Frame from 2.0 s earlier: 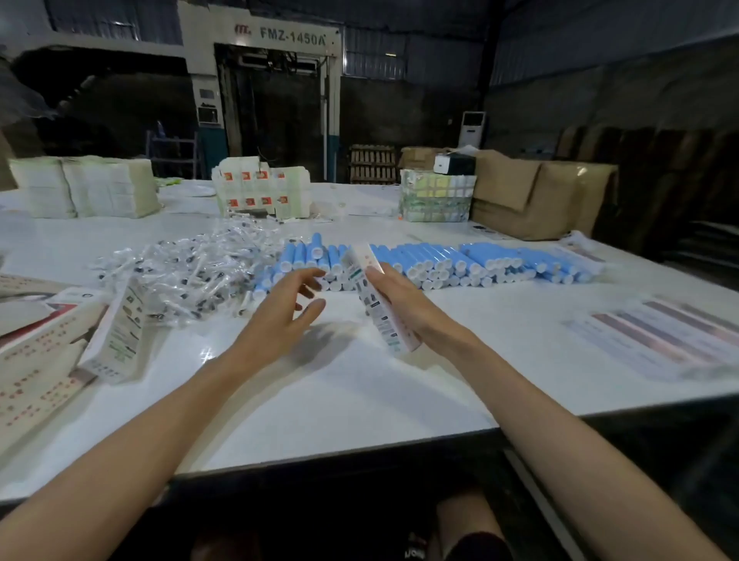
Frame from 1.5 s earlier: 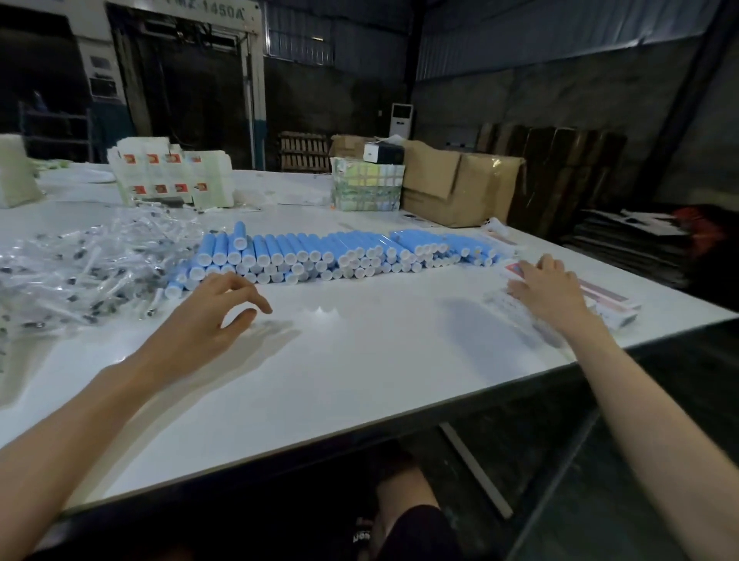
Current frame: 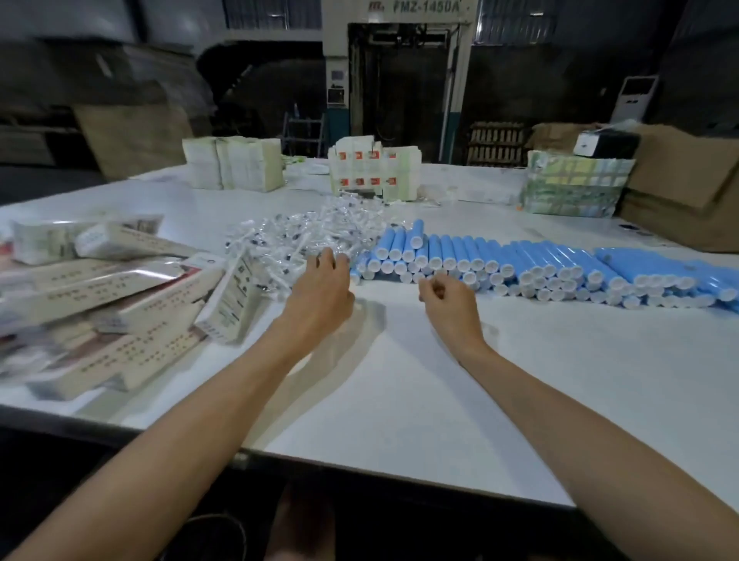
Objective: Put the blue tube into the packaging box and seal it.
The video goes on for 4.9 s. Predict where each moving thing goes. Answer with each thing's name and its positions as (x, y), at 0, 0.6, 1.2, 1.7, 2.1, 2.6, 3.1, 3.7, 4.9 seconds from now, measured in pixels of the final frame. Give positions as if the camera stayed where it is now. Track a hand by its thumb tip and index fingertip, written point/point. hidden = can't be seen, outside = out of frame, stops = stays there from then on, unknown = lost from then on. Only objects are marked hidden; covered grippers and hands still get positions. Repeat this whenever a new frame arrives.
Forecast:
white printed packaging box: (229, 300) (241, 263) (337, 267) (360, 279) (360, 279) (370, 289) (373, 298) (352, 286) (353, 271)
blue tube: (417, 234) (417, 234) (417, 234) (417, 234) (409, 231) (434, 160) (414, 191) hidden hidden
left hand: (338, 290)/(339, 270) (263, 257)/(245, 249) (346, 243)/(353, 244) (369, 259)/(369, 255) (367, 260)/(368, 252) (382, 266)/(381, 258) (388, 273)/(389, 265) (359, 258)/(361, 252) (352, 249)/(348, 238)
right hand: (426, 282)/(431, 304) (418, 284)/(419, 306) (412, 283)/(413, 304) (422, 216)/(431, 222) (413, 227)/(420, 233) (430, 166)/(425, 164) (405, 197)/(438, 147) (389, 222)/(384, 224) (402, 228)/(402, 219)

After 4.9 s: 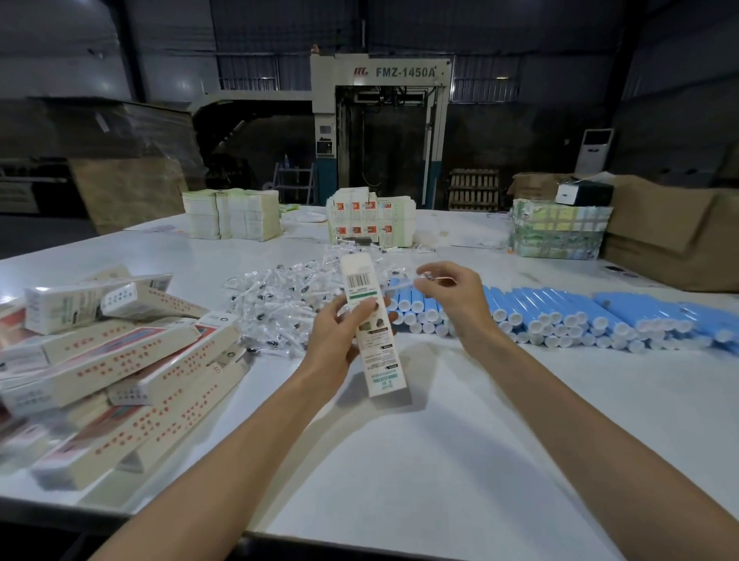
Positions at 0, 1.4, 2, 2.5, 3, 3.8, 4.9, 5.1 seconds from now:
white printed packaging box: (373, 327) (395, 347) (397, 348) (405, 366) (406, 374) (404, 376) (414, 381) (415, 383)
left hand: (371, 305)/(365, 293) (407, 319)/(404, 302) (408, 319)/(387, 275) (416, 334)/(408, 299) (421, 341)/(414, 305) (422, 342)/(413, 304) (430, 349)/(416, 307) (428, 347)/(413, 310)
right hand: (418, 282)/(418, 274) (433, 273)/(429, 259) (412, 306)/(405, 285) (436, 293)/(432, 295) (435, 303)/(428, 302) (430, 296)/(422, 303) (433, 308)/(427, 315) (431, 306)/(426, 315)

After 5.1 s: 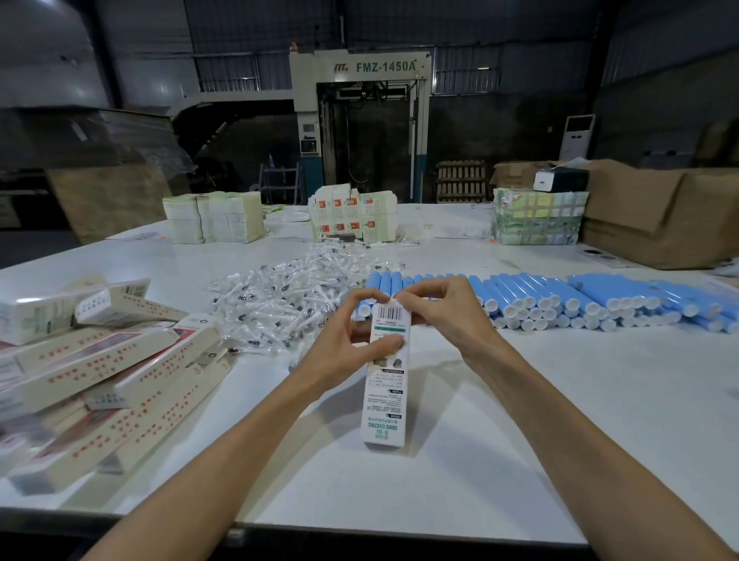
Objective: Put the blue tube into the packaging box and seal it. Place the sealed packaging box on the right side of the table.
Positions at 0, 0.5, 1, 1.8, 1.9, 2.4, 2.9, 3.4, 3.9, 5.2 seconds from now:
white printed packaging box: (388, 371) (389, 373) (389, 377) (383, 359) (384, 359) (387, 340) (530, 332) outside outside hidden
left hand: (399, 336)/(384, 300) (405, 339)/(388, 289) (407, 338)/(394, 298) (395, 322)/(378, 289) (395, 321)/(377, 289) (380, 313)/(356, 288) (406, 355)/(405, 318) (403, 360)/(417, 343) (400, 364)/(414, 351) (213, 329)/(191, 317)
right hand: (401, 296)/(397, 305) (402, 299)/(403, 302) (406, 305)/(407, 308) (393, 301)/(388, 292) (392, 301)/(387, 291) (387, 297)/(358, 314) (507, 314)/(511, 313) outside outside (380, 332)/(387, 351)

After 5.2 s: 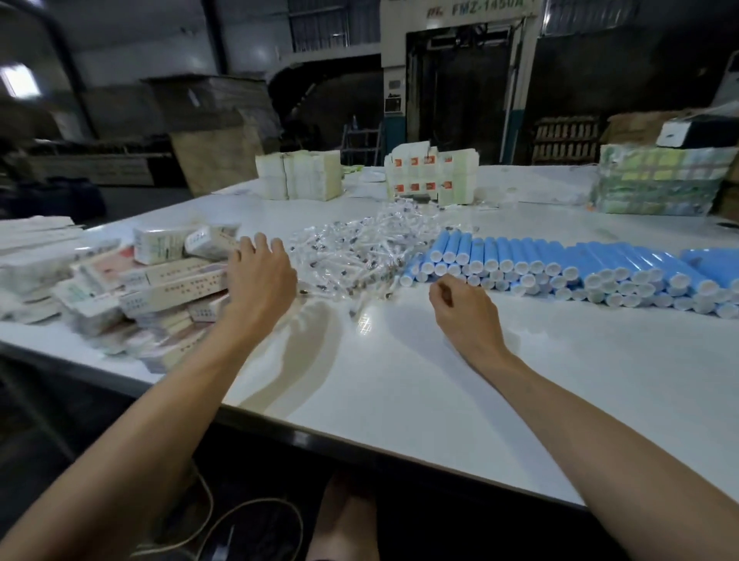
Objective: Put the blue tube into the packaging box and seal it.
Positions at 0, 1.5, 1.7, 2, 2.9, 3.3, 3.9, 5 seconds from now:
white printed packaging box: (222, 245) (301, 202) (350, 209) (404, 272) (418, 278) (431, 291) (434, 295) (333, 254)
blue tube: hidden (475, 247) (475, 247) (475, 247) (491, 233) (517, 177) (471, 193) hidden
left hand: (286, 268)/(269, 256) (314, 191)/(298, 193) (357, 174)/(354, 179) (395, 246)/(414, 248) (420, 254)/(421, 246) (441, 264)/(441, 253) (442, 263)/(447, 252) (318, 225)/(322, 221)
right hand: (439, 287)/(444, 307) (434, 293)/(436, 310) (438, 291)/(438, 306) (477, 264)/(478, 241) (514, 256)/(514, 227) (513, 200)/(502, 196) (466, 193)/(478, 185) (407, 289)/(388, 280)

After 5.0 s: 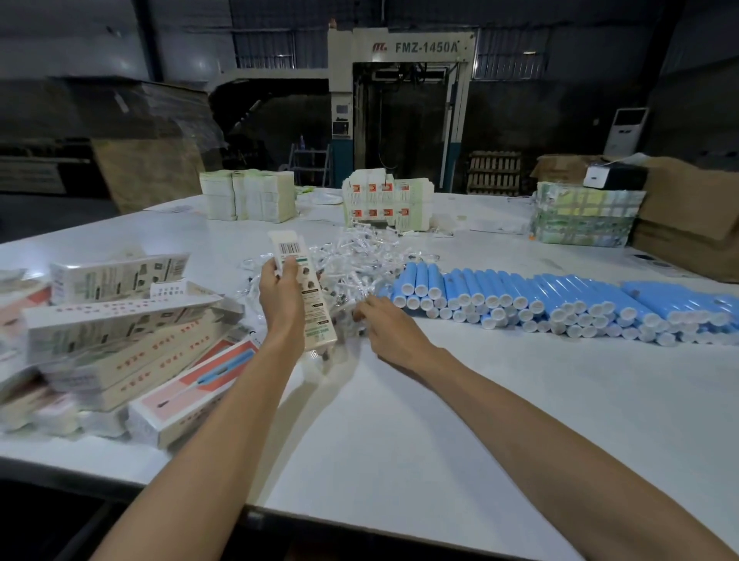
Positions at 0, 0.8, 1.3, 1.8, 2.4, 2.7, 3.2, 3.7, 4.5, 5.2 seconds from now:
white printed packaging box: (305, 291) (352, 299) (402, 340) (405, 343) (409, 338) (412, 338) (415, 338) (411, 331) (425, 336) (428, 354)
white brush head in clear wrapper: (360, 315) (427, 324) (472, 305) (473, 263) (446, 254) (435, 254) hidden hidden hidden hidden
left hand: (287, 259)/(291, 255) (347, 271)/(357, 268) (410, 303)/(414, 305) (418, 304)/(429, 308) (419, 300)/(429, 297) (421, 299)/(429, 291) (422, 298)/(422, 287) (414, 298)/(411, 284) (437, 299)/(431, 272) (441, 314)/(438, 287)
right hand: (382, 326)/(362, 316) (426, 303)/(417, 318) (478, 300)/(467, 295) (473, 253)/(481, 260) (447, 252)/(442, 253) (431, 257)/(424, 239) (413, 265)/(411, 267) (419, 289)/(431, 256) (440, 289)/(436, 284) (457, 281)/(454, 281)

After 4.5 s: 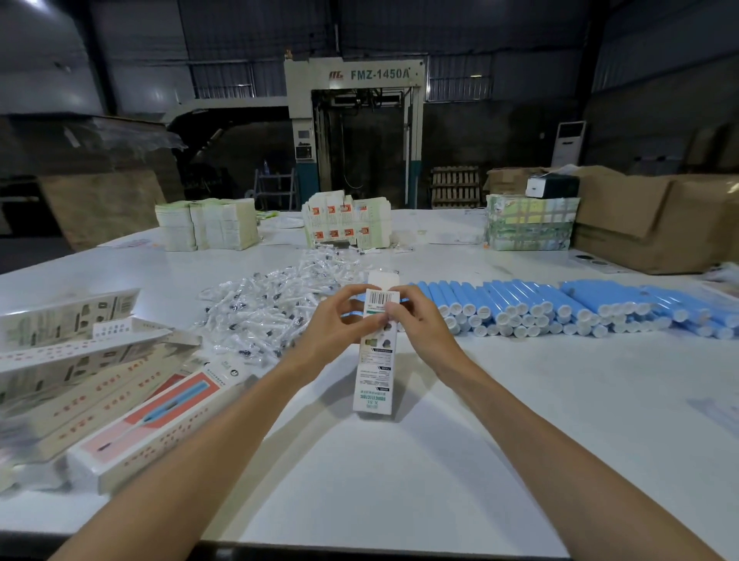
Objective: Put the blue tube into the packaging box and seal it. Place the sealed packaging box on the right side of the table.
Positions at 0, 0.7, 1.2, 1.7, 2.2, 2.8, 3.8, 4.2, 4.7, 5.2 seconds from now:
white printed packaging box: (376, 349) (379, 367) (380, 364) (380, 368) (377, 359) (380, 360) (382, 347) (432, 355) outside outside
left hand: (383, 313)/(377, 289) (387, 327)/(384, 302) (389, 321)/(383, 295) (394, 332)/(370, 288) (387, 321)/(374, 288) (384, 319)/(369, 293) (377, 315)/(357, 296) (407, 342)/(388, 311) (411, 366)/(424, 353) (409, 368)/(424, 362)
right hand: (387, 304)/(383, 299) (402, 294)/(399, 295) (401, 280)/(392, 291) (395, 298)/(394, 296) (393, 294)/(381, 291) (383, 300)/(383, 299) (380, 300)/(365, 309) (416, 320)/(406, 326) (679, 342)/(713, 334) outside

